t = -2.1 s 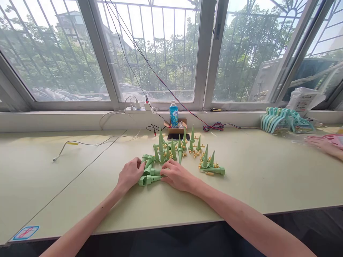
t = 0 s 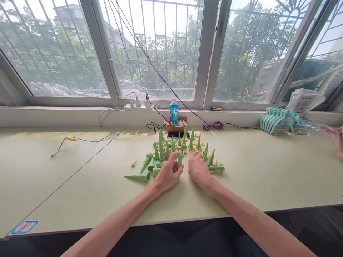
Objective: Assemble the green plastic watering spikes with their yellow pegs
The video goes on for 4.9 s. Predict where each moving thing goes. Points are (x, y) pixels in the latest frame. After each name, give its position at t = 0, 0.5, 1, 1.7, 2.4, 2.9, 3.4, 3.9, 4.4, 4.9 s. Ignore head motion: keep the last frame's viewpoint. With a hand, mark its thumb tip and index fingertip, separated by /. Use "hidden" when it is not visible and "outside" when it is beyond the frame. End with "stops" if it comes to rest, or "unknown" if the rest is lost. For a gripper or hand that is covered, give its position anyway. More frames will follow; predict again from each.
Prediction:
green plastic watering spike: (180, 161) (180, 162) (180, 161) (180, 162) (180, 162) (180, 164) (181, 170) (182, 172) stops
left hand: (183, 166)/(182, 156) (183, 166)/(183, 157) (183, 165)/(182, 156) (183, 166)/(182, 157) (184, 165)/(182, 156) (185, 165)/(182, 157) (185, 168)/(183, 164) stops
right hand: (192, 165)/(193, 156) (189, 159)/(188, 156) (190, 160)/(184, 156) (191, 163)/(188, 155) (197, 160)/(190, 156) (195, 159)/(190, 155) (197, 160)/(192, 157) (191, 159)/(188, 160) (191, 158)/(187, 158) (189, 163)/(186, 164)

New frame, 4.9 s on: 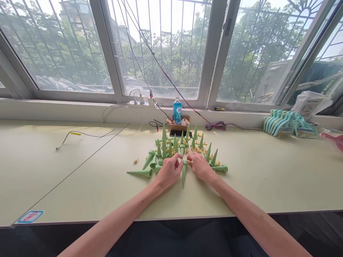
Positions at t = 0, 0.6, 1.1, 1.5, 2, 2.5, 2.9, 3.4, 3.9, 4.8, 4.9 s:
green plastic watering spike: (184, 172) (184, 172) (184, 172) (184, 172) (184, 170) (182, 164) (181, 164) (181, 165) (182, 163) stops
small yellow peg: hidden (181, 155) (181, 157) (188, 150) (188, 151) (188, 152) (185, 155) stops
left hand: (183, 161)/(184, 161) (180, 154)/(180, 159) (181, 154)/(179, 163) (186, 162)/(185, 158) (186, 168)/(186, 164) (185, 161)/(181, 158) (187, 162)/(181, 157) (185, 161)/(181, 158) (185, 161)/(183, 155) stops
right hand: (191, 162)/(188, 162) (186, 155)/(181, 156) (184, 156)/(183, 159) (190, 150)/(189, 154) (190, 150)/(189, 155) (190, 150)/(189, 155) (187, 154)/(187, 160) (186, 157)/(187, 163) (187, 154)/(189, 161) stops

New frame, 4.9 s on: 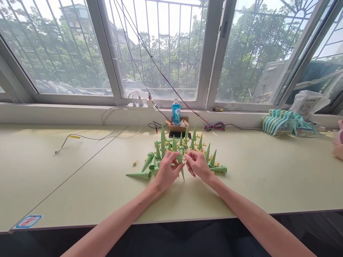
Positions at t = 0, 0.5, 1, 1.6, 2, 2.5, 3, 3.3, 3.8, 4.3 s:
green plastic watering spike: (181, 163) (181, 156) (181, 157) (182, 158) (182, 154) (182, 157) (184, 164) (182, 161) (183, 154) (181, 156)
left hand: (184, 163)/(183, 157) (174, 150)/(178, 165) (179, 154)/(182, 168) (185, 163)/(185, 161) (183, 159)/(182, 155) (180, 155)/(183, 169) (185, 163)/(180, 165) (184, 162)/(182, 160) (179, 154)/(181, 167) (178, 153)/(185, 169)

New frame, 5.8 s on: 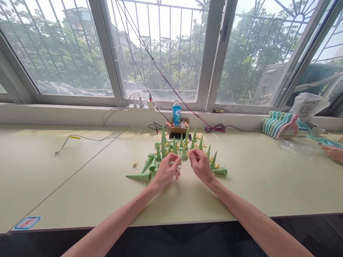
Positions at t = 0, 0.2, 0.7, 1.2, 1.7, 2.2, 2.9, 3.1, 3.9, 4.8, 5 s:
green plastic watering spike: (184, 154) (182, 157) (184, 162) (183, 162) (182, 161) (183, 156) (181, 158) (182, 157) (183, 157) (183, 160) (186, 165)
left hand: (183, 158)/(181, 161) (180, 155)/(184, 169) (184, 159)/(183, 168) (185, 165)/(181, 162) (184, 163)/(182, 160) (185, 161)/(180, 160) (178, 155)/(187, 167) (180, 156)/(186, 166) (185, 164)/(186, 155) (183, 158)/(185, 168) (186, 163)/(181, 166)

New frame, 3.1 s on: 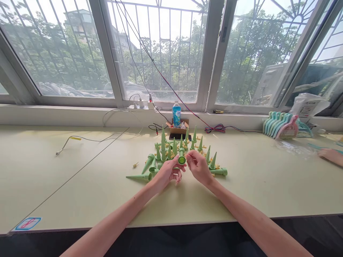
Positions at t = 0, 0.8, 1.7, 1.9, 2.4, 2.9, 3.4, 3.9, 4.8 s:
green plastic watering spike: (182, 158) (183, 158) (183, 161) (186, 165) (182, 162) (183, 157) (179, 160) (180, 160) (183, 158)
left hand: (179, 156)/(186, 167) (185, 165)/(186, 155) (183, 159)/(184, 168) (185, 163)/(181, 167) (185, 165)/(181, 158) (182, 159)/(180, 159) (178, 154)/(185, 174) (179, 155)/(185, 166) (185, 163)/(182, 160)

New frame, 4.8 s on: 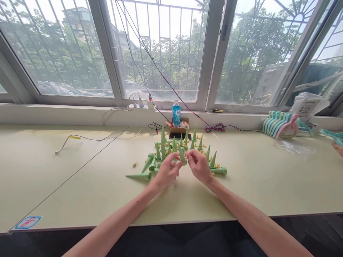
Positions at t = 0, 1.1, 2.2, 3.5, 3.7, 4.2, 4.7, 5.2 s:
left hand: (184, 162)/(182, 160) (179, 156)/(188, 173) (186, 166)/(181, 162) (178, 154)/(186, 171) (179, 155)/(186, 168) (183, 159)/(180, 167) (186, 165)/(182, 165) (184, 163)/(185, 162)

